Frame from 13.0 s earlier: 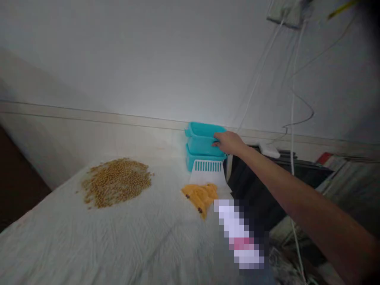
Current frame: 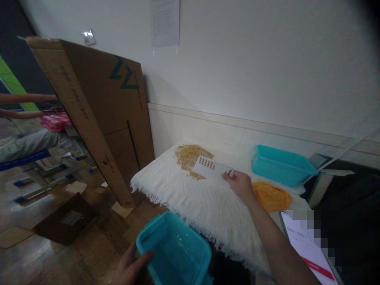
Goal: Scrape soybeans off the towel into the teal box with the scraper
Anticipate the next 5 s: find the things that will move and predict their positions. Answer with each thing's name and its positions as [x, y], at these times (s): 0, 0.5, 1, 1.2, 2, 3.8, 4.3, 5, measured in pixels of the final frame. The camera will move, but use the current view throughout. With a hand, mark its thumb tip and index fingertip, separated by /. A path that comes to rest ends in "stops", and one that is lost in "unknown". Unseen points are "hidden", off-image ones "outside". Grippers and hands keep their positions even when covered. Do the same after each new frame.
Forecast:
teal plastic box: [175, 250] [174, 250] [173, 249] [172, 249] [170, 246] [169, 240] stops
white slotted scraper: [214, 171] [210, 172] [213, 172] [216, 173] [216, 177] [214, 186] [212, 189] [209, 191]
right hand: [222, 174]/[222, 177] [220, 175]/[220, 179] [221, 175]/[222, 179] [224, 175]/[226, 179] [223, 178]/[225, 182] [224, 188]/[227, 177] [220, 191]/[224, 180] [218, 193]/[221, 181]

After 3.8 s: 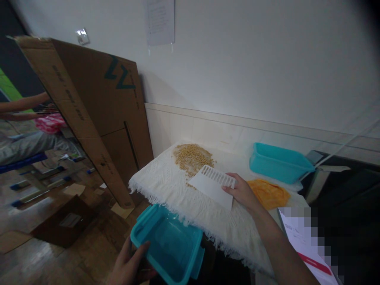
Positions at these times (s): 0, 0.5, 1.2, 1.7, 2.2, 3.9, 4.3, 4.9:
white slotted scraper: [213, 185] [210, 189] [208, 190] [202, 196] [197, 204] [215, 181] [213, 182] [213, 183]
right hand: [222, 187]/[225, 176] [218, 190]/[222, 179] [216, 192]/[219, 180] [210, 196]/[213, 184] [206, 202]/[206, 188] [228, 180]/[228, 171] [225, 181]/[225, 172] [224, 182]/[225, 172]

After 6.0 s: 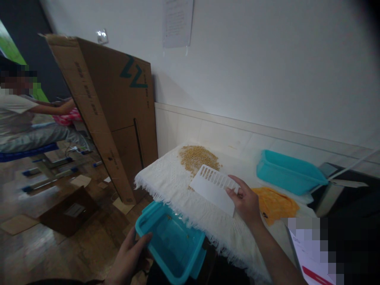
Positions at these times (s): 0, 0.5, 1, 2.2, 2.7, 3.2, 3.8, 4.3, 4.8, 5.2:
white slotted scraper: [215, 188] [212, 189] [205, 197] [213, 183] [201, 192] [187, 205] [213, 178] [214, 180] [212, 182] [210, 183]
right hand: [227, 188]/[227, 178] [222, 190]/[224, 179] [216, 193]/[216, 183] [225, 184]/[226, 175] [216, 197]/[210, 188] [210, 213]/[198, 206] [228, 185]/[227, 177] [228, 185]/[227, 177] [227, 187]/[225, 179] [225, 187]/[224, 179]

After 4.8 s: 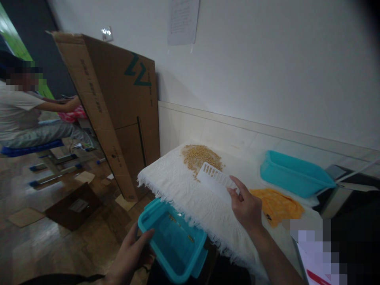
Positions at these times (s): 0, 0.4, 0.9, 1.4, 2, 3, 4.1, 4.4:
white slotted scraper: [216, 181] [214, 182] [208, 186] [195, 197] [196, 222] [226, 183] [219, 186] [218, 186]
right hand: [231, 187]/[229, 178] [229, 187]/[227, 179] [224, 192]/[220, 185] [221, 207]/[208, 196] [221, 222]/[208, 215] [242, 192]/[238, 183] [237, 194]/[234, 186] [236, 194]/[233, 187]

